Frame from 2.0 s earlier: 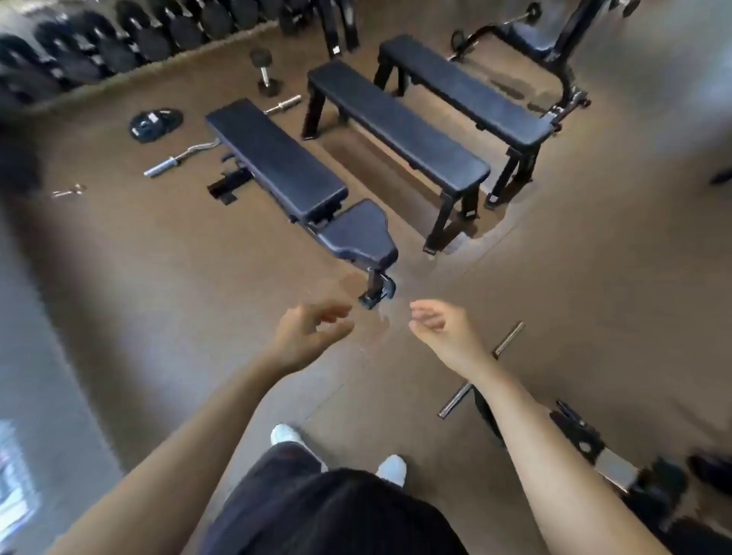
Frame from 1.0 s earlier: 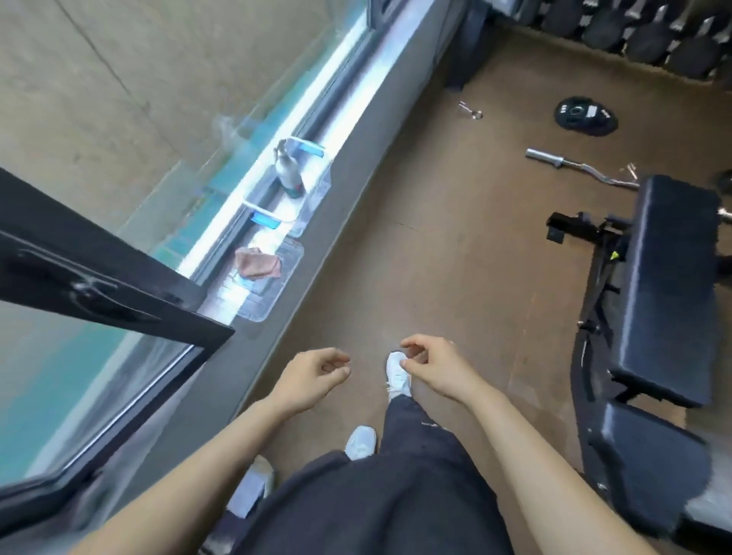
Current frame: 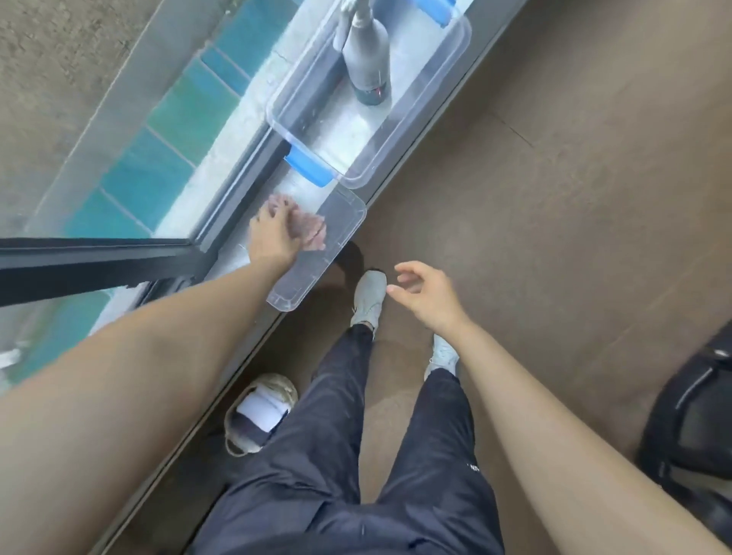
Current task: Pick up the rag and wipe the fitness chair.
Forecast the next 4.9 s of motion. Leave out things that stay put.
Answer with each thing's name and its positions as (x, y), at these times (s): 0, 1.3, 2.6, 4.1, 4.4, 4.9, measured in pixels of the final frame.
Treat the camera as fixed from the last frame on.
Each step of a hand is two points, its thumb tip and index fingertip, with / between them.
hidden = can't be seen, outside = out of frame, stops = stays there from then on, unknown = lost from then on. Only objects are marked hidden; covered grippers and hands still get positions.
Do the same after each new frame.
pink and white striped rag: (297, 223) outside outside outside outside (731, 552)
left hand: (297, 240)/(290, 211) outside outside outside outside outside
right hand: (390, 289)/(394, 272) outside outside outside outside outside

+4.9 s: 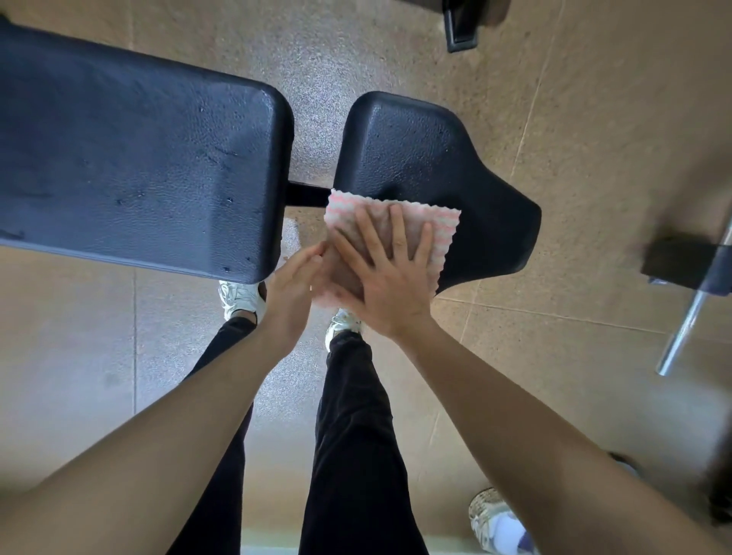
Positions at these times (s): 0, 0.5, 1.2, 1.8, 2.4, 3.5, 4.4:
pink and white striped rag: (388, 246) (398, 138) (479, 187) (476, 259) (395, 297) (336, 288) (337, 181)
left hand: (320, 259)/(329, 244) (319, 265)/(331, 244) (353, 276)/(336, 241) (339, 292)/(341, 245) (324, 301)/(334, 269) (332, 263)/(325, 266) (347, 173)/(338, 137)
right hand: (331, 284)/(340, 230) (367, 118)/(390, 86) (475, 159)/(463, 157) (468, 256)/(519, 264) (388, 295)/(427, 290) (376, 283)/(416, 240) (375, 282)/(412, 234)

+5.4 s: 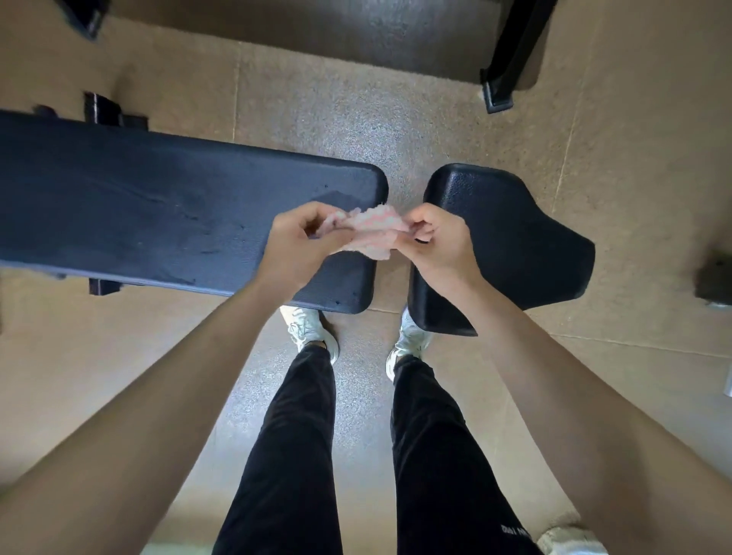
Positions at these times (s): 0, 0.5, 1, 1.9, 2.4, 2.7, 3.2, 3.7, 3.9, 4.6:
pink and white striped rag: (371, 230) (318, 164) (325, 203) (305, 258) (256, 192) (221, 251) (189, 175) (144, 235) (138, 210) (72, 229)
left hand: (350, 239)/(345, 227) (273, 175)/(276, 168) (259, 267)/(245, 234) (232, 287)/(216, 256) (198, 288)/(165, 256) (167, 296)/(152, 271) (156, 294)/(127, 263) (88, 288)/(66, 264) (67, 267)/(28, 247) (33, 283)/(21, 259)
right hand: (396, 240)/(399, 234) (380, 181)/(365, 178) (323, 249)/(328, 209) (283, 298)/(272, 257) (225, 193)/(228, 154) (199, 302)/(184, 261) (161, 172)/(159, 131) (132, 283)/(114, 253) (123, 237)/(100, 203) (67, 277)/(45, 247)

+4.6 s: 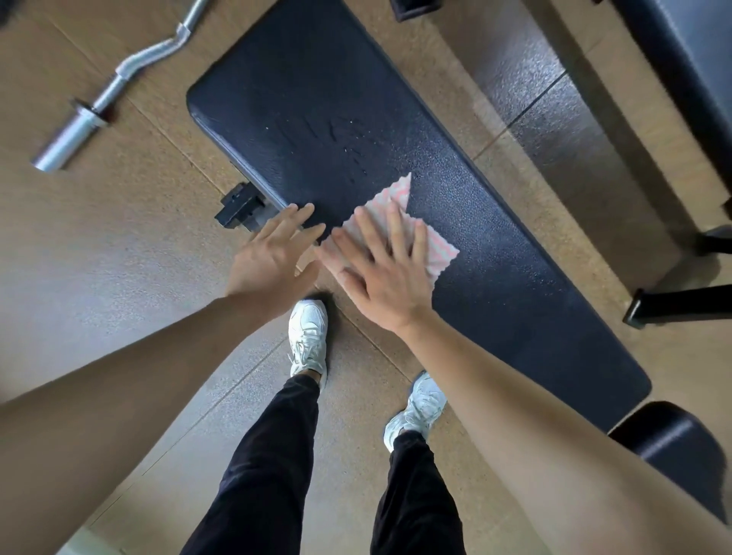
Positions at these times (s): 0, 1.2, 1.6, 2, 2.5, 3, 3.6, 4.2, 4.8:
pink and white striped rag: (389, 240) (361, 153) (353, 100) (293, 126) (302, 40) (216, 86) (247, 90) (310, 32) (350, 63)
left hand: (314, 260)/(318, 226) (267, 186)/(248, 143) (264, 182)/(250, 137) (198, 127)/(177, 95) (194, 137)/(189, 101) (153, 160)/(148, 133) (249, 93)/(227, 39) (332, 7)/(337, 6) (389, 75)/(394, 68)
right hand: (342, 273)/(343, 230) (326, 171)/(322, 125) (312, 101)/(321, 54) (257, 159)/(242, 118) (256, 24)/(272, 6) (179, 137)/(160, 64) (319, 121)/(345, 74) (331, 136)/(353, 90) (388, 177)/(425, 150)

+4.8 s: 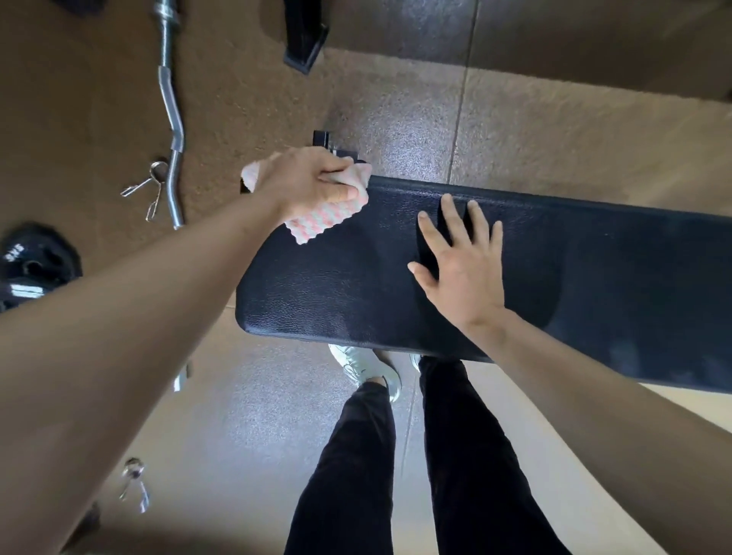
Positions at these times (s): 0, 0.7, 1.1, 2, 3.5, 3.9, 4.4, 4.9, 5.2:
pink and white striped rag: (319, 203) (461, 216) (538, 227) outside outside outside outside (689, 372) (648, 365)
left hand: (355, 186)/(353, 171) (503, 207)/(499, 202) (571, 221)/(560, 211) outside outside (712, 327)/outside (699, 321)/outside (505, 344)/(541, 321) (503, 343)/(539, 320)
right hand: (416, 262)/(429, 215) (563, 268)/(620, 237) (590, 270)/(654, 235) (726, 350)/outside outside outside (713, 387)/outside (659, 374)/(706, 384) (620, 370)/(666, 378)

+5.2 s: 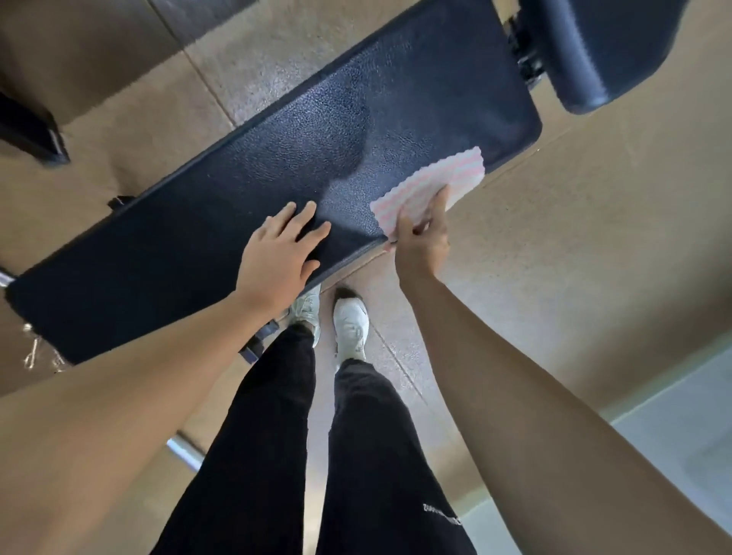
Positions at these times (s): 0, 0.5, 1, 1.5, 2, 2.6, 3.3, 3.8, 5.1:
pink and white striped rag: (426, 190) (361, 247) (290, 291) (234, 330) (197, 353) (122, 413) outside outside hidden
left hand: (310, 263)/(320, 224) (244, 342)/(241, 311) (162, 381)/(140, 353) (117, 401)/(92, 379) (108, 400)/(83, 376) (92, 432)/(98, 413) outside outside unknown
right hand: (408, 211)/(449, 189) (336, 268)/(380, 244) (263, 317)/(311, 289) (230, 345)/(242, 330) (199, 356)/(189, 362) (113, 431)/(111, 432) outside outside outside

